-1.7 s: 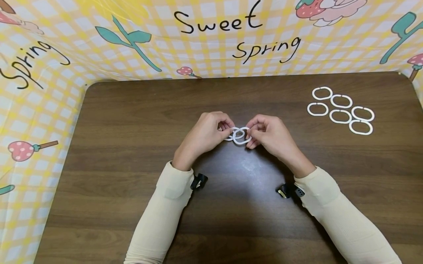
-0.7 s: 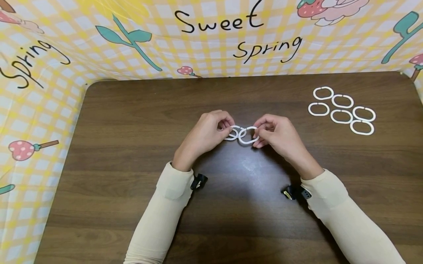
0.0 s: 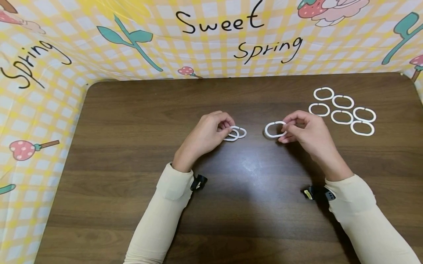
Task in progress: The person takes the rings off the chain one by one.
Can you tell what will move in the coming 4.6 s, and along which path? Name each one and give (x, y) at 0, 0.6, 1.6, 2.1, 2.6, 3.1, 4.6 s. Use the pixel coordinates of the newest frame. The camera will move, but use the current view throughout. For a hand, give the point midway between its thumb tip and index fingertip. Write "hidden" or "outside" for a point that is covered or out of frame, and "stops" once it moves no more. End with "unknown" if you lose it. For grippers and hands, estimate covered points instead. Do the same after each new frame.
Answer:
white plastic C-ring: (276, 130) (307, 124) (322, 124) (321, 124) stops
right hand: (275, 126) (307, 120) (321, 121) (320, 122) (320, 123) (321, 122) (246, 129)

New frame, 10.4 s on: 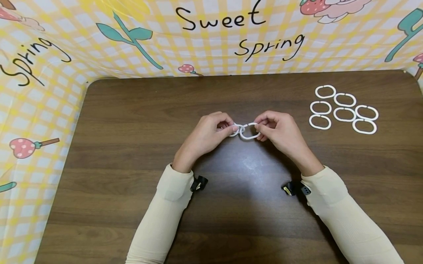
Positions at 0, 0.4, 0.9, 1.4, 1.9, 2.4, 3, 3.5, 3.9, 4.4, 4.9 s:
white plastic C-ring: (250, 131) (250, 130) (251, 131) (250, 134) (248, 136) (249, 136) (248, 137) (249, 137) (254, 136) (276, 131) (314, 128)
white plastic C-ring: (231, 131) (233, 134) (232, 136) (234, 135) (234, 136) (235, 135) (235, 135) (236, 136) stops
right hand: (247, 126) (248, 126) (248, 126) (246, 127) (244, 129) (244, 130) (244, 131) (245, 131) (250, 130) (273, 125) (311, 122)

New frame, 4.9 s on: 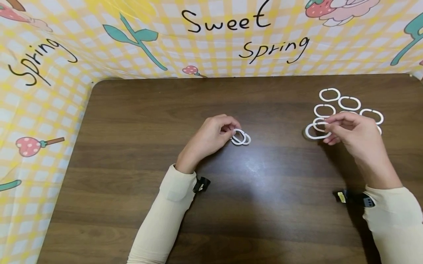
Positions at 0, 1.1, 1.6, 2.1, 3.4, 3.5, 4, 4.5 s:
white plastic C-ring: (318, 131) (347, 133) stops
right hand: (315, 124) (344, 129) (344, 128) (328, 125) (248, 134) (246, 134) (243, 134) (246, 133)

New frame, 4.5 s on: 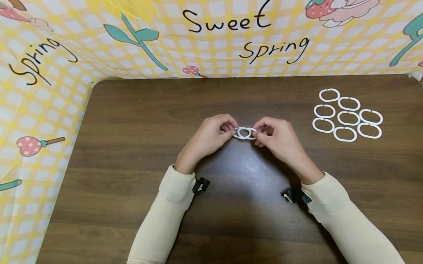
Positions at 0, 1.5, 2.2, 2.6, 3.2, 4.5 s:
white plastic C-ring: (248, 133) (258, 128) (260, 128) (262, 129) (261, 132) (261, 137)
left hand: (229, 131) (234, 135) (233, 134) (234, 131) (235, 130) (239, 131)
right hand: (246, 133) (255, 127) (257, 127) (258, 127) (257, 129) (254, 129)

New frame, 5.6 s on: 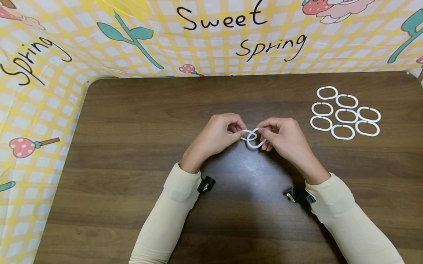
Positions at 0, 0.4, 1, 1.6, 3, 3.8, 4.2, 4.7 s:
white plastic C-ring: (256, 138) (259, 138) (292, 132) (340, 134) (366, 145) stops
white plastic C-ring: (247, 136) (247, 135) (245, 135) (244, 135) (249, 137) (258, 138) (270, 138) (301, 143)
left hand: (237, 133) (236, 132) (235, 132) (234, 132) (237, 133) (246, 133) (258, 133) (287, 137)
right hand: (250, 131) (252, 130) (287, 126) (339, 128) (368, 140) (372, 141) (372, 141) (364, 141)

